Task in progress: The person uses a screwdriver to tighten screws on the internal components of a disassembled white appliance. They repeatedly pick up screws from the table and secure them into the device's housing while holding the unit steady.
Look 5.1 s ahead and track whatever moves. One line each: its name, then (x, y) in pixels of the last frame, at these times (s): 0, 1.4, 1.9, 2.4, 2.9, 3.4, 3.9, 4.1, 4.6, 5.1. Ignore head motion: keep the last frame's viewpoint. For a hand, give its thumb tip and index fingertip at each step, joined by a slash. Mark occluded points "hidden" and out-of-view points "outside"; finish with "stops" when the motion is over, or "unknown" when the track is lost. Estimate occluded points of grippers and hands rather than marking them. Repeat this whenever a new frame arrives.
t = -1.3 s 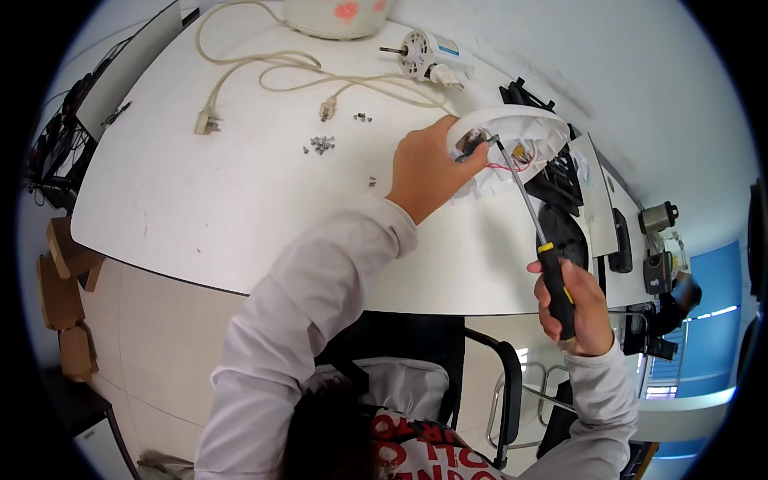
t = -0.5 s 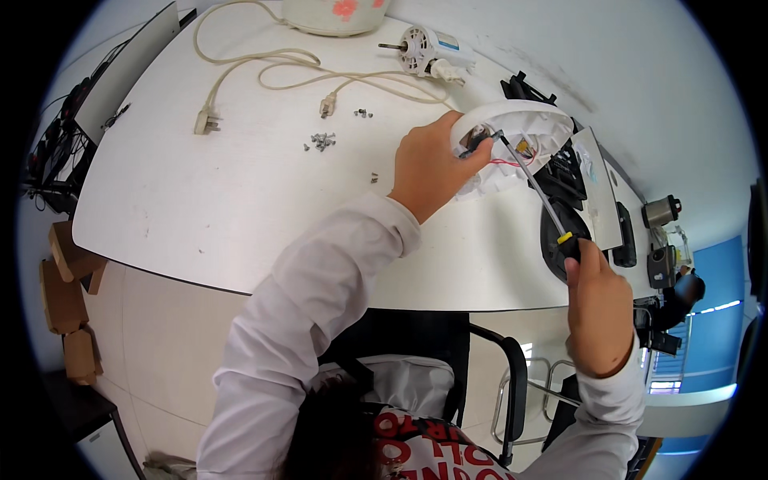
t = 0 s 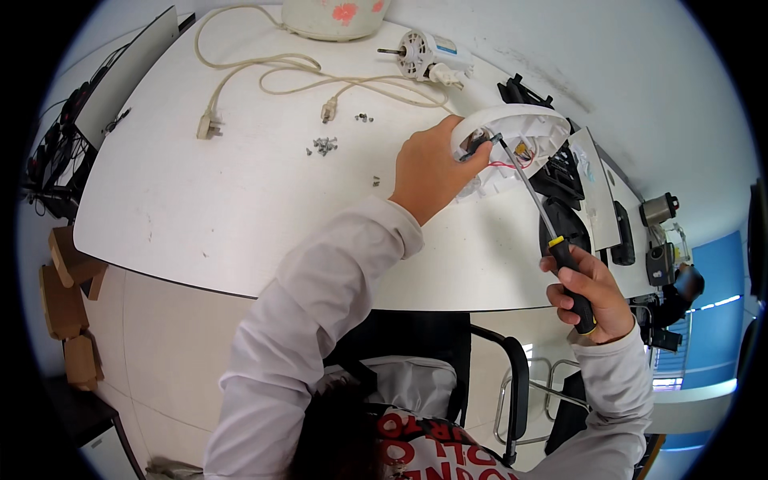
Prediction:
black and yellow screwdriver: (556, 242) (553, 243) (547, 245) (547, 244) (542, 247) (552, 242) (547, 244) (547, 245) (549, 245) (536, 261)
left hand: (485, 150)/(466, 135) (482, 149)/(464, 135) (484, 150)/(463, 134) (486, 148)/(468, 137) (483, 150)/(466, 135) (486, 150)/(466, 141) (472, 142)/(464, 140) (467, 141)/(466, 141) (464, 149)/(467, 141) (461, 150)/(466, 139)
right hand: (565, 261)/(551, 257) (583, 243)/(544, 256) (571, 255)/(542, 264) (569, 256)/(543, 263) (569, 255)/(535, 268) (578, 253)/(549, 257) (571, 252)/(542, 257) (567, 249)/(532, 255) (573, 246)/(539, 258) (559, 266)/(524, 275)

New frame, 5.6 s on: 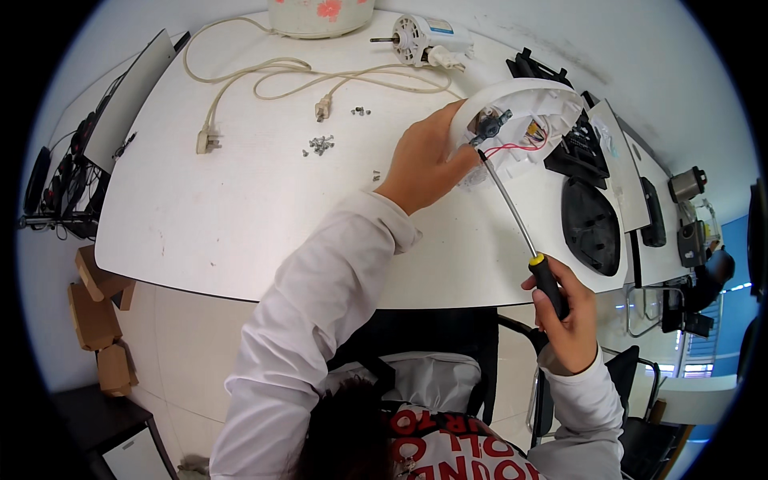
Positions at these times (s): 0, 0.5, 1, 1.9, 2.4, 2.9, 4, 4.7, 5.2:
left hand: (464, 145)/(475, 113) (464, 149)/(473, 115) (464, 148)/(471, 119) (474, 153)/(476, 118) stops
right hand: (539, 294)/(538, 261) (532, 290)/(533, 258) (531, 291)/(530, 259) (567, 273)/(536, 280) (551, 276)/(521, 283) (553, 274)/(522, 285) (569, 264)/(532, 274) (566, 263)/(534, 275) (565, 262)/(542, 276)

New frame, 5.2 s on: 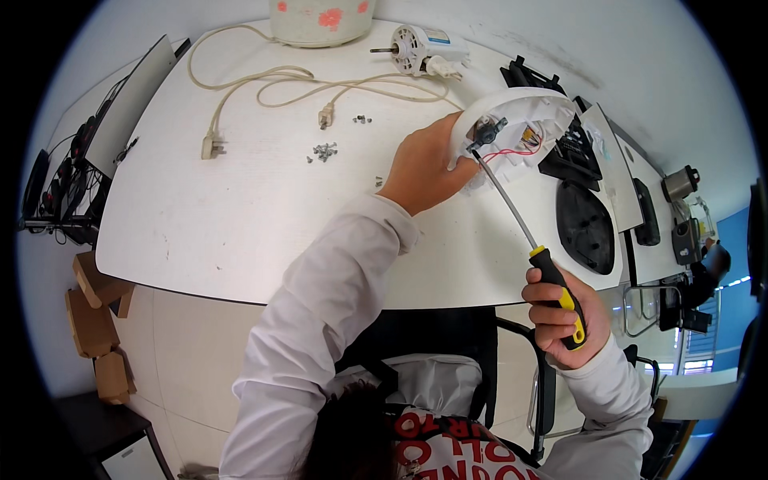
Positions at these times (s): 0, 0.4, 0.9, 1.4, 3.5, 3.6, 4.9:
left hand: (474, 161)/(472, 123) (474, 161)/(472, 123) (475, 162)/(471, 119) (472, 162)/(471, 121) (472, 163)/(475, 116) (472, 162)/(476, 115) (461, 114)/(467, 112)

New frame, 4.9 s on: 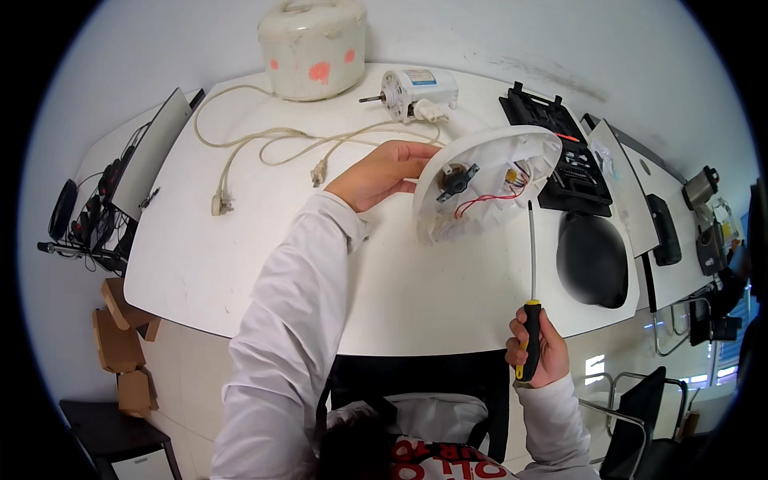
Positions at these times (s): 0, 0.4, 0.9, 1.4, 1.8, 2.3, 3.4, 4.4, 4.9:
black and yellow screwdriver: (533, 304) (545, 285) (544, 283) (544, 285) (544, 285) (544, 284) (547, 285) (555, 281) (554, 286)
left hand: (438, 164)/(450, 158) (437, 172)/(450, 160) (430, 175)/(445, 161) (426, 178)/(440, 156) (425, 175)/(438, 152) (434, 174)/(447, 158) (445, 174)/(452, 162) (331, 216)/(328, 196) (329, 208)/(329, 202)
right hand: (546, 310)/(524, 317) (554, 293)/(539, 295) (552, 292)/(539, 293) (552, 293)/(539, 295) (552, 293)/(540, 295) (552, 293)/(539, 294) (554, 292)/(542, 294) (562, 289)/(551, 291) (561, 293)/(550, 295)

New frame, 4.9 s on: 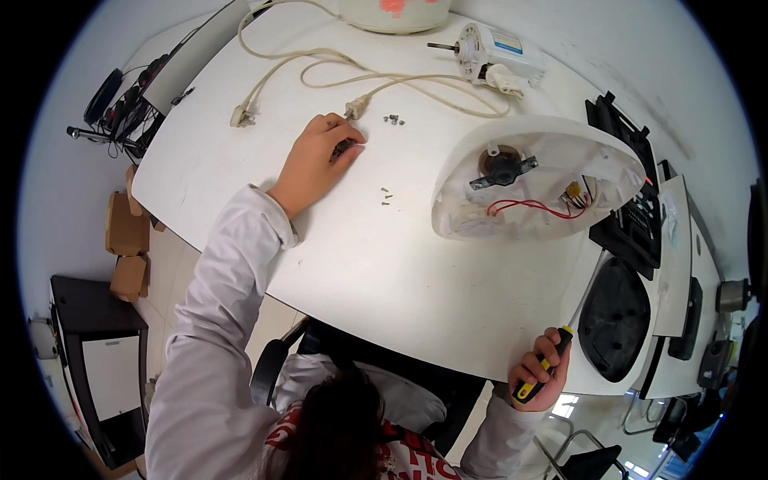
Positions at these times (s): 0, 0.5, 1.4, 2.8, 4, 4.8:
black and yellow screwdriver: (566, 330) (566, 331) (565, 332) (566, 332) (456, 377) (594, 474)
left hand: (357, 148)/(359, 141) (353, 148)/(359, 141) (353, 144)/(360, 137) (357, 151)/(363, 143) (355, 251)/(362, 232) (365, 250)/(375, 228)
right hand: (569, 341)/(557, 339) (568, 342)/(555, 339) (568, 342)/(555, 342) (568, 341)/(555, 341) (445, 391)/(476, 355) (600, 448)/(635, 450)

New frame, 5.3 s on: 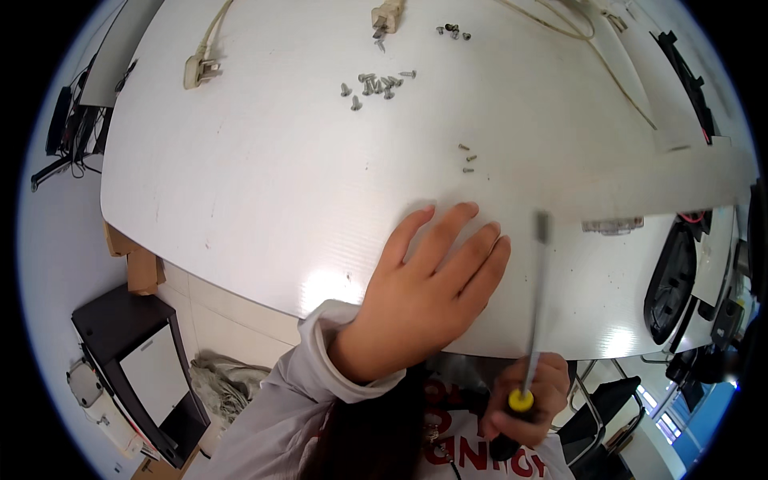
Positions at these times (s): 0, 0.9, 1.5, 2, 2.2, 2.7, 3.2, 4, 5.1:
black and yellow screwdriver: (521, 400) (508, 374) (592, 392) (575, 401) (565, 417) (569, 440) (568, 432) (589, 406) (556, 374)
white fan body with open base and red wires: (648, 186) (648, 186) (648, 186) (648, 186) (648, 186) (648, 186) (648, 186) (648, 186) (651, 164)
small brass-colored screw: (468, 170) (460, 180) (475, 269) (462, 303) (456, 317) (440, 352) (436, 326) (634, 239) (565, 184)
left hand: (473, 268)/(499, 243) (477, 324)/(458, 331) (419, 299)/(435, 252) (468, 367)/(521, 362) (454, 373)/(506, 379) (454, 442)/(488, 426) (443, 415)/(486, 368) (589, 257)/(503, 84) (593, 217)/(582, 137)
right hand: (467, 423)/(488, 420) (463, 417)/(484, 396) (618, 417)/(591, 410) (599, 425)/(577, 415) (586, 445)/(565, 430) (577, 465)/(566, 453) (578, 467)/(563, 447) (565, 447)/(595, 408) (518, 407)/(568, 393)

